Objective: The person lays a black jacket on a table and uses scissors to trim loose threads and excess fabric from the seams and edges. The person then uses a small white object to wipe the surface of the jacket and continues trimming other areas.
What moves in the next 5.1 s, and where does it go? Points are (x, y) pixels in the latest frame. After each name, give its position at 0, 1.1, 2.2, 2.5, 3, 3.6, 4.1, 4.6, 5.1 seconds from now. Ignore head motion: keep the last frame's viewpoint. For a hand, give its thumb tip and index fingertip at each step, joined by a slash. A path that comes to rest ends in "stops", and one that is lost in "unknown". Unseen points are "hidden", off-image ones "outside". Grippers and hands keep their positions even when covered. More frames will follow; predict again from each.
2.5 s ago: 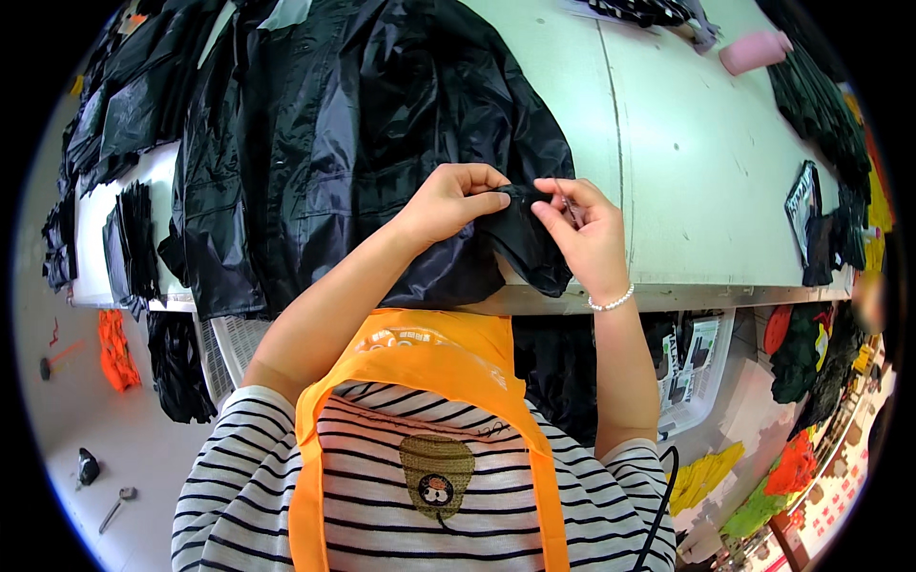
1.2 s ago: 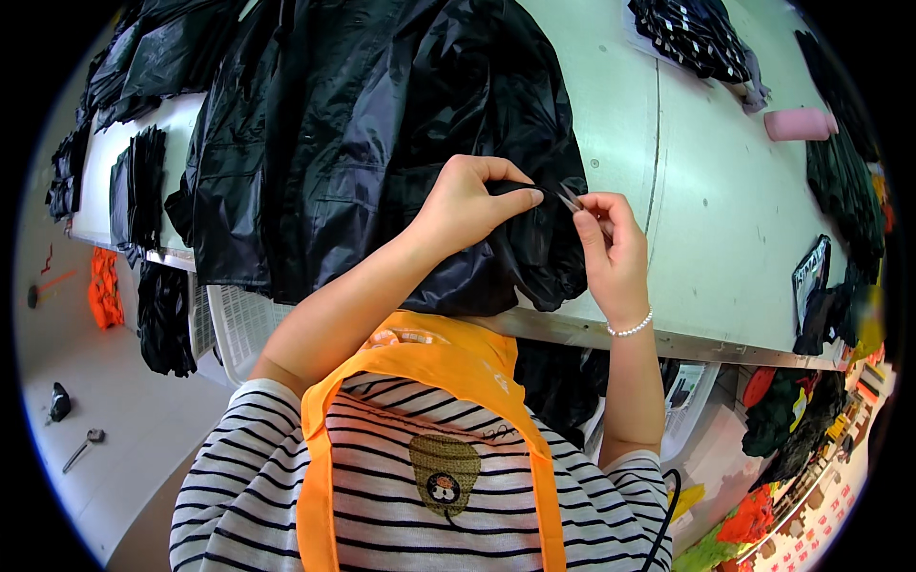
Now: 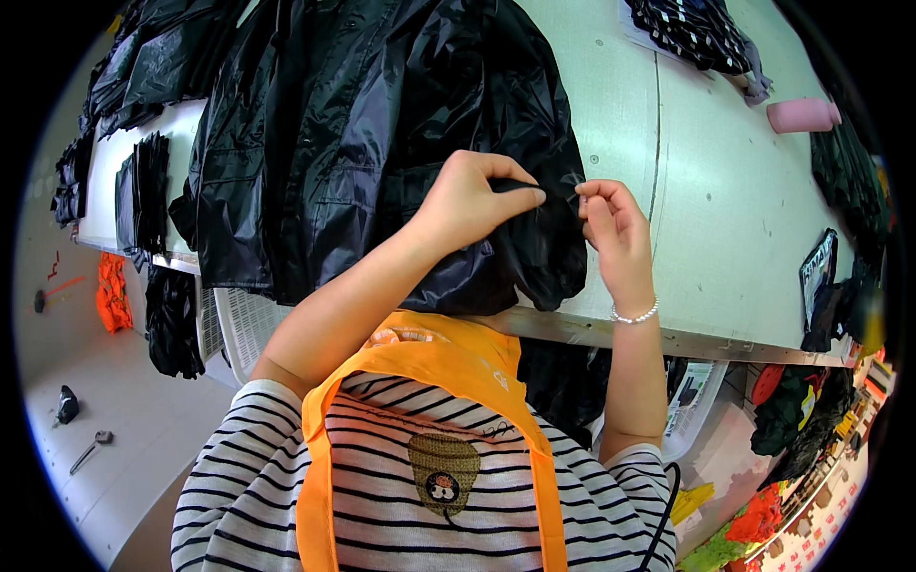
black jacket: (384, 122) (367, 133) (369, 136) (369, 137) (373, 134) (369, 139) (366, 137) (366, 136) (359, 132)
small pink thread scissors: (584, 209) (528, 241) (541, 231) (545, 225) (560, 228) (583, 206) (562, 235) (573, 244) (592, 224)
left hand: (531, 198)/(527, 192) (484, 241)/(481, 228) (502, 225)/(499, 207) (504, 219)/(508, 200) (504, 216)/(505, 205) (482, 247)/(476, 238) (482, 240)/(480, 235) (484, 262)/(481, 254) (440, 284)/(471, 177)
right hand: (570, 209)/(579, 195) (512, 243)/(518, 226) (536, 239)/(553, 219) (537, 228)/(552, 215) (538, 231)/(558, 214) (562, 223)/(586, 181) (521, 252)/(540, 233) (537, 257)/(559, 220) (545, 233)/(566, 219)

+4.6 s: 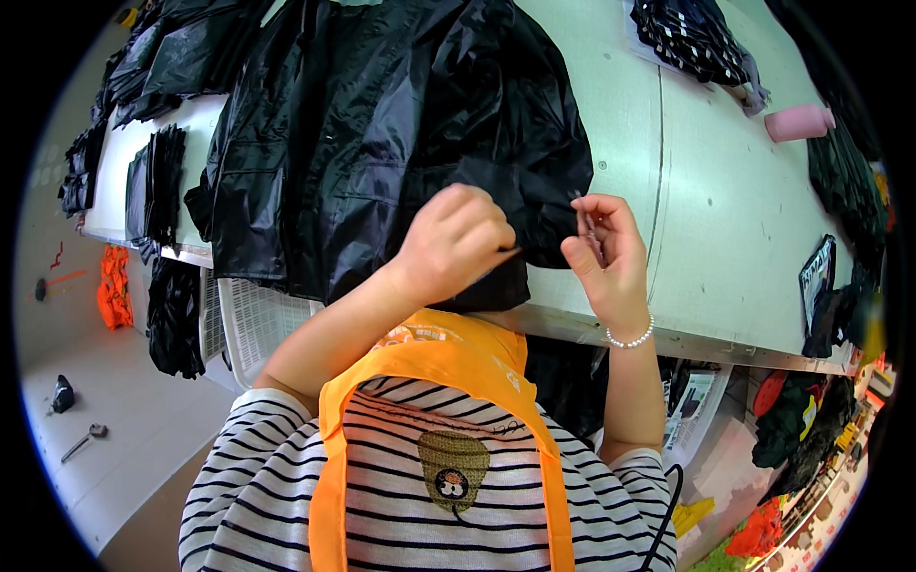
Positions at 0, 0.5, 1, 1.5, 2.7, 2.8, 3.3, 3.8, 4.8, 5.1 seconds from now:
black jacket: (396, 129) (386, 127) (382, 124) (391, 127) (416, 133) (418, 133) (420, 136) (388, 142) (301, 164) (301, 145)
small pink thread scissors: (590, 232) (602, 223) (529, 256) (649, 272) (614, 300) (613, 296) (615, 283) (712, 244) (613, 272) (613, 272)
left hand: (505, 250)/(505, 239) (467, 265)/(492, 175) (469, 137)/(461, 125) (489, 169)/(491, 154) (540, 267)/(542, 253) (541, 266)/(543, 253) (550, 278)/(547, 261) (332, 252)/(325, 239) (262, 260)/(271, 239) (230, 241)/(244, 217)
right hand: (557, 243)/(576, 211) (561, 227)/(580, 216) (497, 240)/(531, 258) (621, 255)/(640, 263) (590, 298)/(603, 286) (590, 296)/(602, 286) (597, 287)/(609, 276) (706, 246)/(724, 243) (315, 262)/(331, 243) (382, 253)/(395, 240)

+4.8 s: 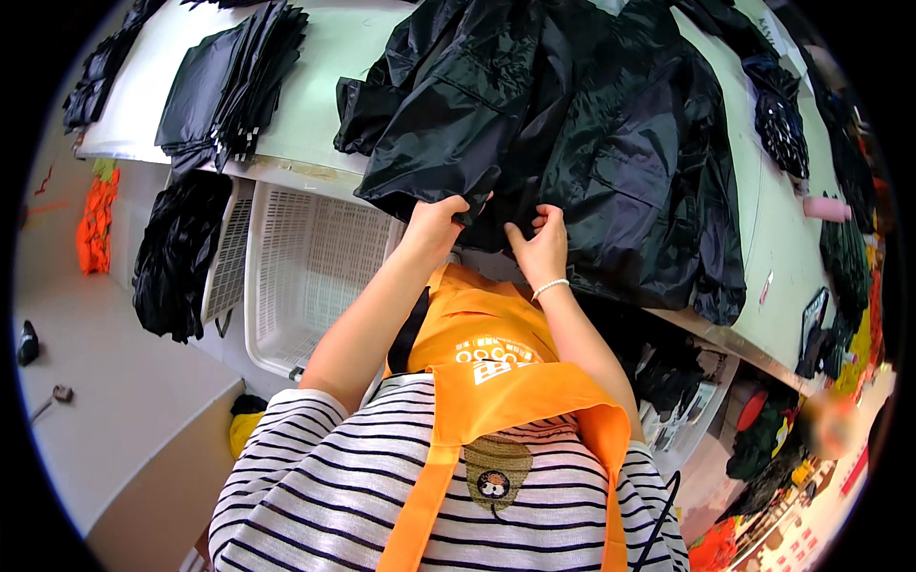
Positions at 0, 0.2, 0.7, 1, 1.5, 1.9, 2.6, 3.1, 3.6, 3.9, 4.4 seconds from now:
black jacket: (558, 122) (559, 103) (582, 125) (604, 141) (607, 142) (600, 146) (581, 153) stops
left hand: (464, 205)/(473, 183) (412, 165)/(427, 144) (518, 222)/(518, 227) (557, 237)/(550, 246) (567, 245)/(564, 256) (566, 242)/(561, 254) (493, 159)/(521, 178) (498, 186)/(515, 173) (502, 217)/(509, 208) (511, 202)/(516, 203) (527, 256)/(527, 262)
right hand: (514, 225)/(538, 211) (591, 237)/(596, 227) (604, 276)/(603, 264) (566, 297)/(565, 291) (564, 260)/(573, 256) (554, 277)/(550, 276) (565, 276)/(565, 273) (512, 254)/(515, 247) (532, 250)/(536, 234) (532, 245)/(533, 243) (574, 241)/(572, 240)

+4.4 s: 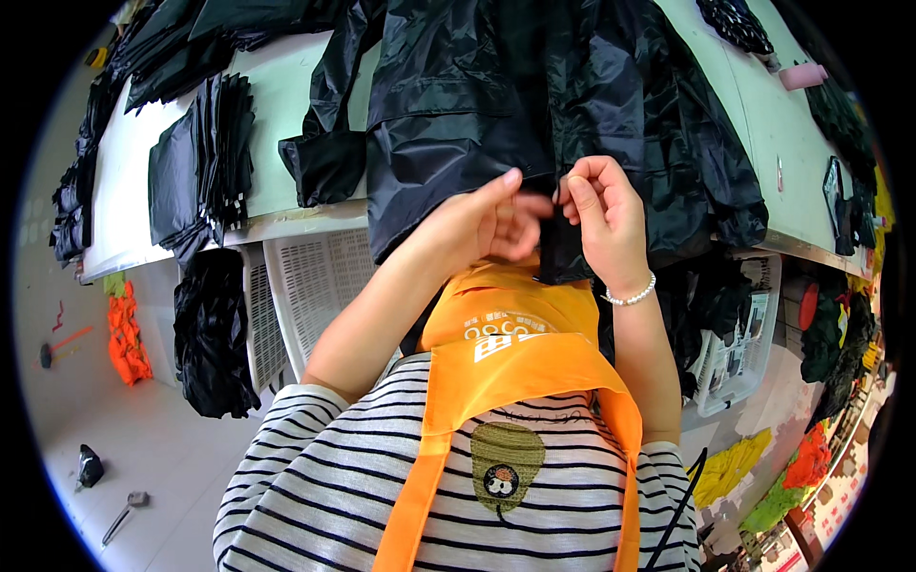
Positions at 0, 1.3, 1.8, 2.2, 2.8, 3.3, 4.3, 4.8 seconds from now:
black jacket: (537, 93) (615, 46) (609, 44) (611, 44) (669, 8) (628, 35) (597, 36) (596, 43)
left hand: (529, 213)/(532, 219) (624, 103)/(618, 108) (621, 106)/(609, 103) (629, 95)/(611, 101) (700, 87)/(699, 69) (631, 58)/(637, 82) (658, 84)/(654, 87) (660, 90)/(655, 92)
right hand: (569, 181)/(567, 182) (657, 94)/(657, 63) (663, 75)/(660, 63) (660, 106)/(674, 53) (751, 43)/(741, 24) (773, 74)/(775, 75) (782, 65)/(781, 64) (768, 46)/(763, 51)

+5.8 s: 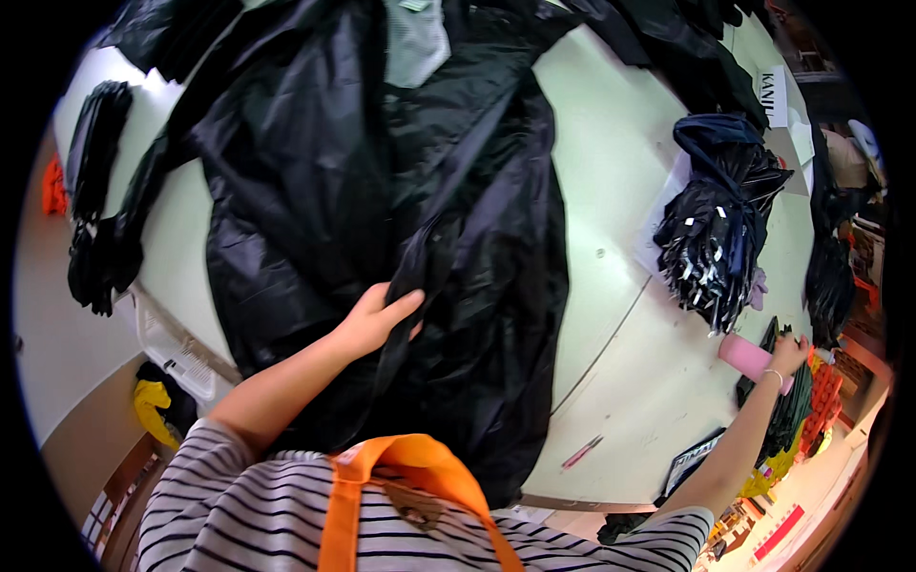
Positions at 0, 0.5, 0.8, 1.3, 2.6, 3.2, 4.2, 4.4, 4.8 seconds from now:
black jacket: (394, 222) (275, 312) (198, 355) (159, 357) (166, 341) (151, 354) (158, 356) (167, 351) (175, 342)
yellow rubber band: hidden (700, 353) (427, 404) (304, 435) (259, 356) (245, 320) (258, 337) (277, 350) (283, 357)
left hand: (419, 296)/(416, 323) (294, 386)/(302, 406) (210, 419)/(224, 423) (165, 408)/(180, 409) (199, 397)/(219, 365) (124, 332)/(151, 331) (173, 352)/(185, 342) (206, 393)/(201, 387) (211, 390)/(205, 388)
right hand: (790, 333)/(801, 331) (697, 486)/(748, 415) (314, 519)/(355, 482) (186, 510)/(170, 494) (177, 415)/(146, 384) (200, 437)/(210, 421) (157, 448)/(242, 448) (170, 411)/(215, 419) (197, 413)/(208, 401)

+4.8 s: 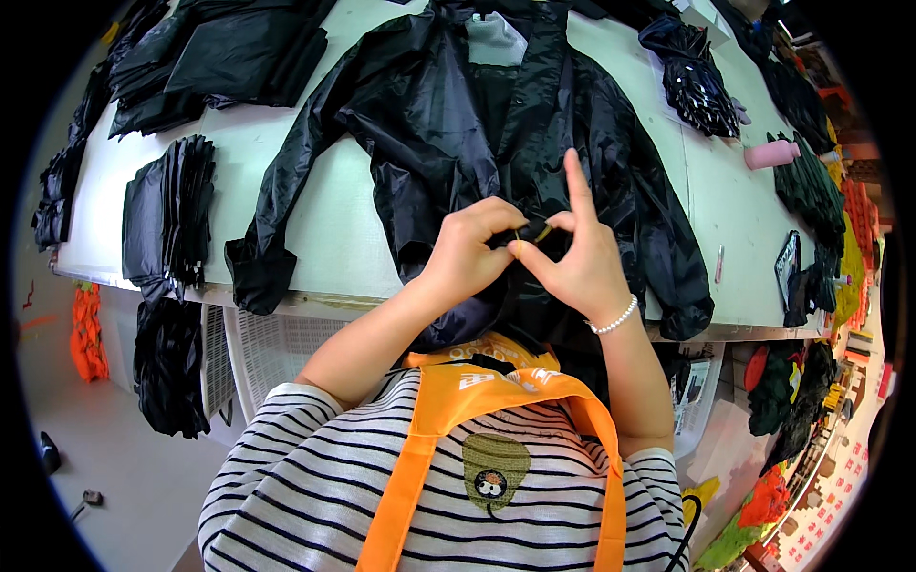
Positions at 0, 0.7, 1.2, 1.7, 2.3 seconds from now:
yellow rubber band: (531, 232) (493, 204) (525, 218) (539, 257) (551, 298)
left hand: (517, 237)/(524, 220) (503, 213)/(510, 199) (516, 235)/(516, 221) (495, 277)/(515, 219) (397, 187)/(397, 199)
right hand: (523, 248)/(582, 155) (614, 231)/(635, 184) (536, 237)/(623, 161) (544, 266)/(569, 197) (514, 194)/(573, 173)

